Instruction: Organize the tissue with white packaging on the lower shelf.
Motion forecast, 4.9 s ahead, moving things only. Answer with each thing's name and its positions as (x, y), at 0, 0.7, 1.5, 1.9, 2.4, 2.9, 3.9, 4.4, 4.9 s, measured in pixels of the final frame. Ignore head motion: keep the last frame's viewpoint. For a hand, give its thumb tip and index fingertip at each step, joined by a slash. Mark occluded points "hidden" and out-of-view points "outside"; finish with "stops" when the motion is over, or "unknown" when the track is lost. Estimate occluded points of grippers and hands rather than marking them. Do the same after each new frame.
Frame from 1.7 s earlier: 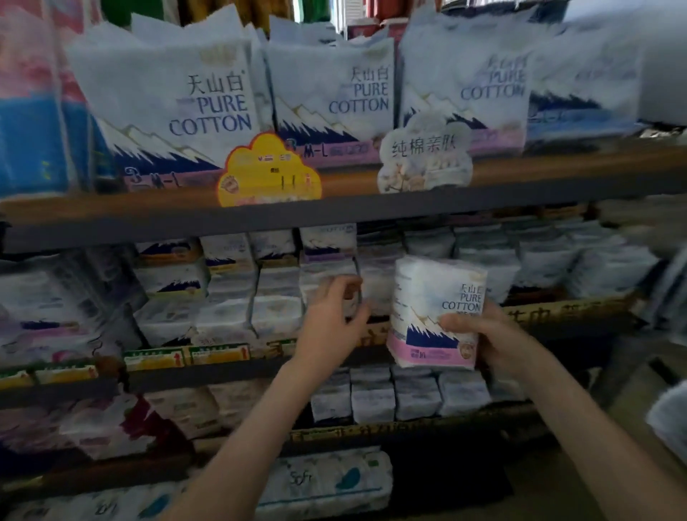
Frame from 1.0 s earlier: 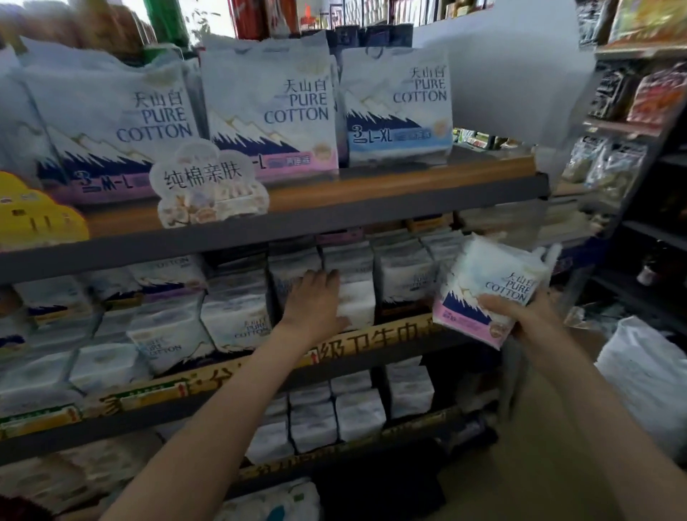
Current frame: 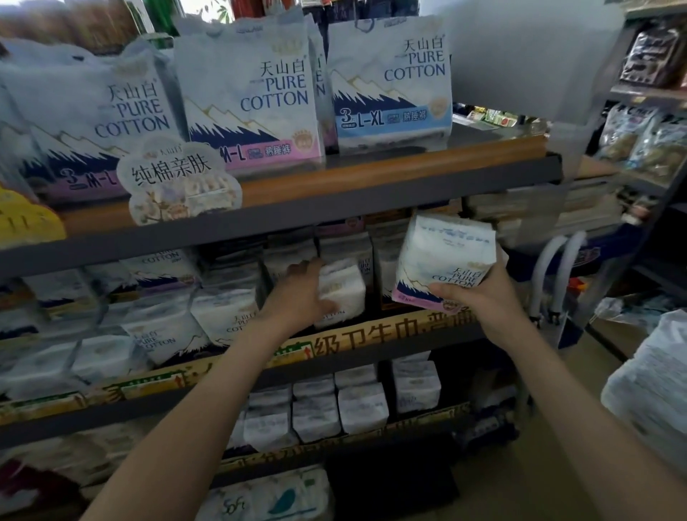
white Pure Cotton pack with pink band: (443, 264) (412, 270) (406, 280) (386, 268) (348, 237) (342, 221) (328, 236) stops
white Pure Cotton pack: (339, 292) (315, 297) (352, 291) stops
white Pure Cotton pack with mountain print: (161, 271) (161, 271) (161, 271) (161, 271) (161, 271) (161, 271) (142, 265) (114, 333) (308, 302)
left hand: (338, 303)/(320, 258) (290, 277)/(299, 265) (333, 279)/(329, 262) (332, 305)/(321, 263) (330, 286)/(338, 236) (359, 274)/(343, 242) (192, 321)/(138, 279) (171, 345)/(76, 345) (239, 329)/(239, 299)
right hand: (433, 293)/(456, 242) (403, 289)/(438, 245) (398, 299)/(430, 257) (373, 301)/(406, 254) (348, 241)/(365, 205) (359, 253)/(345, 226) (141, 284)/(170, 246) (162, 311)/(149, 275) (303, 333)/(334, 281)

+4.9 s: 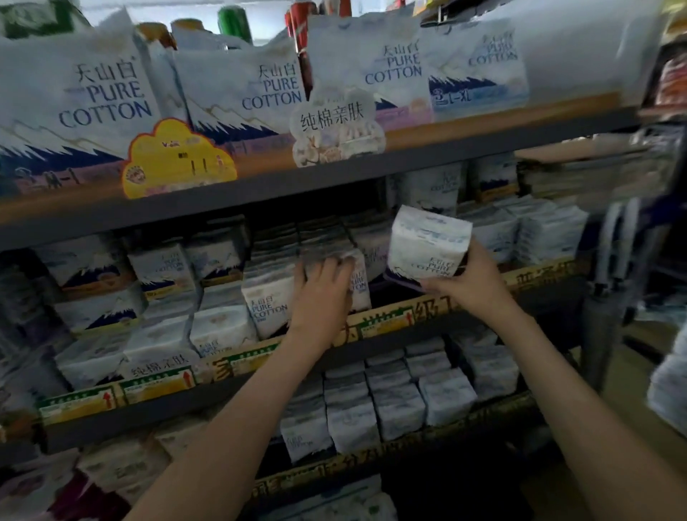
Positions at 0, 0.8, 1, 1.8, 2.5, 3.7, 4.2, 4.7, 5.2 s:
white Pure Cotton pack with mountain print: (427, 249) (386, 267) (404, 252) (362, 271) (384, 269) hidden hidden hidden hidden
white Pure Cotton pack with orange band: (86, 265) (86, 265) (86, 265) (86, 265) (86, 265) (86, 265) (58, 270) (62, 263) (49, 268)
left hand: (339, 299)/(342, 266) (353, 309)/(346, 259) (336, 320)/(320, 276) (247, 345)/(237, 300) (336, 318)/(344, 267) (108, 347)/(77, 311) (54, 340)/(17, 295) (79, 338)/(44, 287) (90, 326)/(41, 285)
right hand: (419, 283)/(440, 236) (412, 287)/(392, 251) (359, 292)/(353, 250) (245, 321)/(240, 291) (394, 283)/(386, 246) (120, 317)/(134, 268) (98, 288)/(71, 230) (88, 290)/(108, 227) (33, 288)/(90, 240)

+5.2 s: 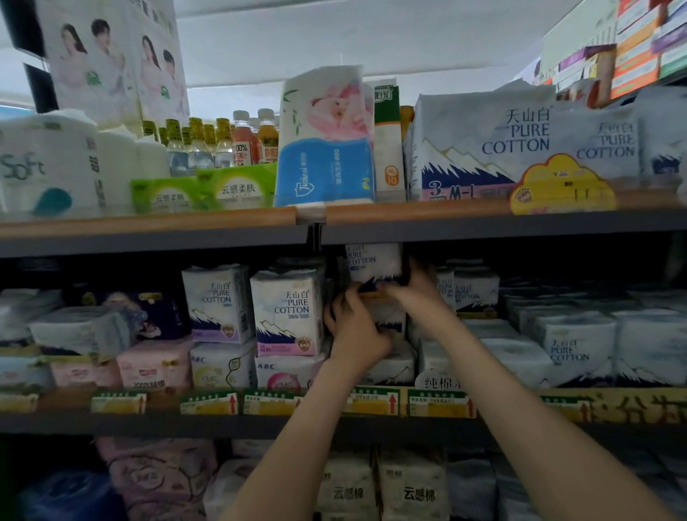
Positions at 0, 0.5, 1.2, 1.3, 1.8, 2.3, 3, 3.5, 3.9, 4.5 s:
white Pure Cotton pack with orange band: (375, 269) (411, 289) outside outside outside outside outside outside stops
left hand: (385, 328)/(355, 282) (406, 309)/(385, 288) outside outside outside outside outside outside (443, 427)/(399, 375) (268, 370)/(253, 327)
right hand: (367, 282)/(391, 254) (413, 290)/(428, 273) outside outside outside outside outside outside (465, 408)/(451, 354) (289, 333)/(328, 295)

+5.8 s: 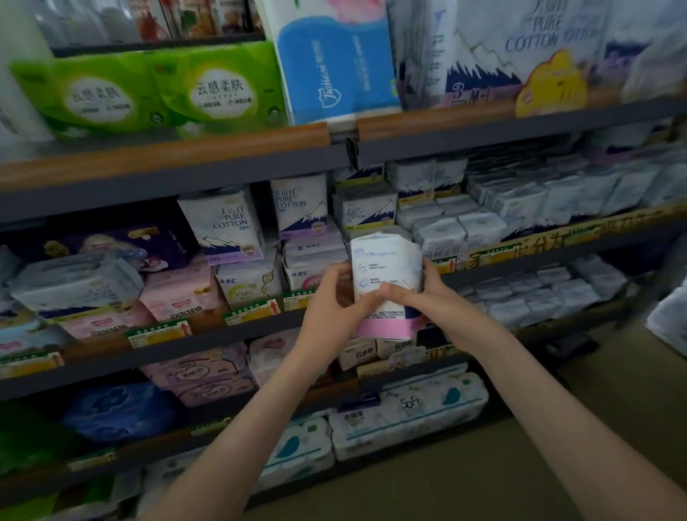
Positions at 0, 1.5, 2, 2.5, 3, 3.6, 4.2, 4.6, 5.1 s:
white Pure Cotton pack with pink band: (386, 286) outside outside outside outside outside stops
left hand: (381, 286)/(365, 267) outside/(685, 150) (643, 166)/(648, 142) (649, 188)/(649, 159) (656, 197)/(653, 166) (534, 251)/(528, 219) (389, 272)/(377, 235) (326, 256)/(296, 233) (261, 266)/(237, 234)
right hand: (381, 286)/(402, 252) (678, 160)/outside (647, 167)/outside (656, 178)/(678, 142) (684, 186)/outside (541, 255)/(545, 216) (409, 262)/(407, 221) (330, 253)/(333, 213) (300, 240)/(327, 202)

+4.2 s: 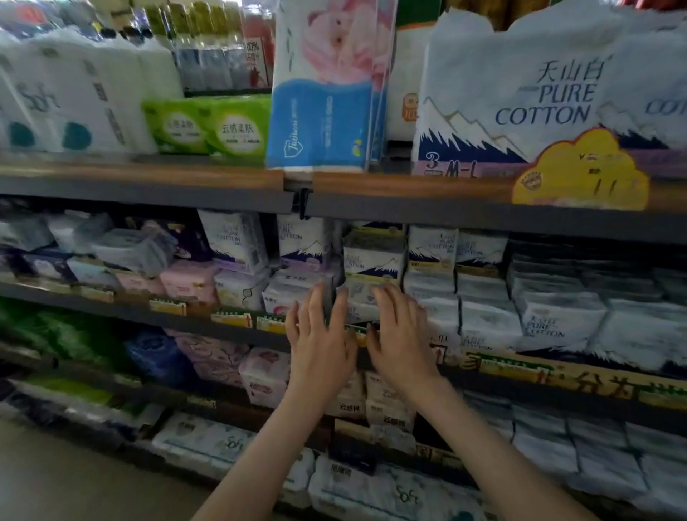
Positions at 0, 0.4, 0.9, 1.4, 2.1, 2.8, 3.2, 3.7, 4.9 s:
white Pure Cotton pack with purple band: (304, 242) (304, 242) (304, 242) (303, 234) (320, 275) outside outside outside (599, 282)
white Pure Cotton pack with purple band: (558, 322) (558, 322) (558, 322) (558, 322) (558, 322) (558, 322) (566, 320) (557, 318) (576, 332)
left hand: (345, 334)/(337, 290) (298, 294)/(281, 263) (244, 282)/(236, 249) (242, 273)/(221, 247) (293, 315)/(295, 280) (617, 461)/(638, 424) (569, 320)/(557, 275) (579, 320)/(538, 276) (545, 268)/(540, 267)
right hand: (370, 332)/(373, 286) (308, 293)/(322, 255) (287, 271)/(320, 243) (271, 243)/(327, 230) (288, 291)/(356, 267) outside outside (677, 357)/outside (595, 331)/(627, 271)

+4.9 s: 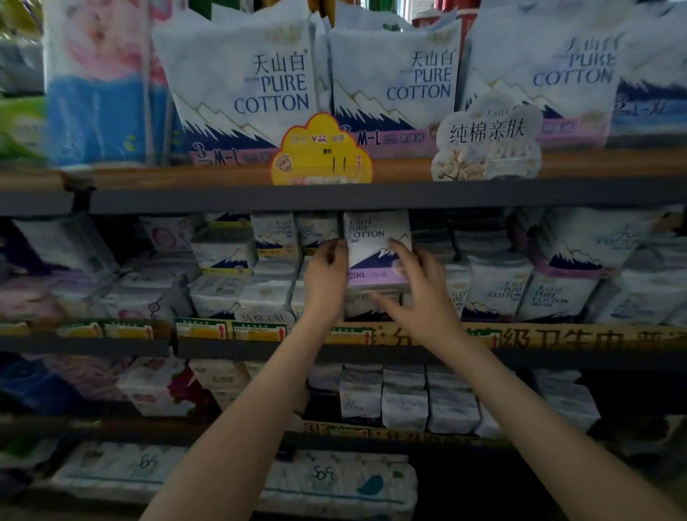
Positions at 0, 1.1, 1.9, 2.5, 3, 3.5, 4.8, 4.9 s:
white Pure Cotton pack with purple band: (64, 245) (64, 245) (73, 252) (45, 292) (282, 318) (455, 277) (422, 253) (422, 253)
left hand: (338, 241)/(345, 241) (119, 356)/(92, 328) (65, 289)/(45, 265) (85, 328)/(18, 298) (282, 367)/(246, 325) (435, 325)/(430, 286) (205, 362)/(186, 328) (165, 368)/(152, 335)
right hand: (370, 290)/(391, 236) (177, 343)/(180, 298) (69, 280)/(114, 249) (55, 324)/(52, 278) (266, 366)/(322, 291) (445, 315)/(479, 265) (237, 354)/(243, 320) (199, 355)/(203, 326)

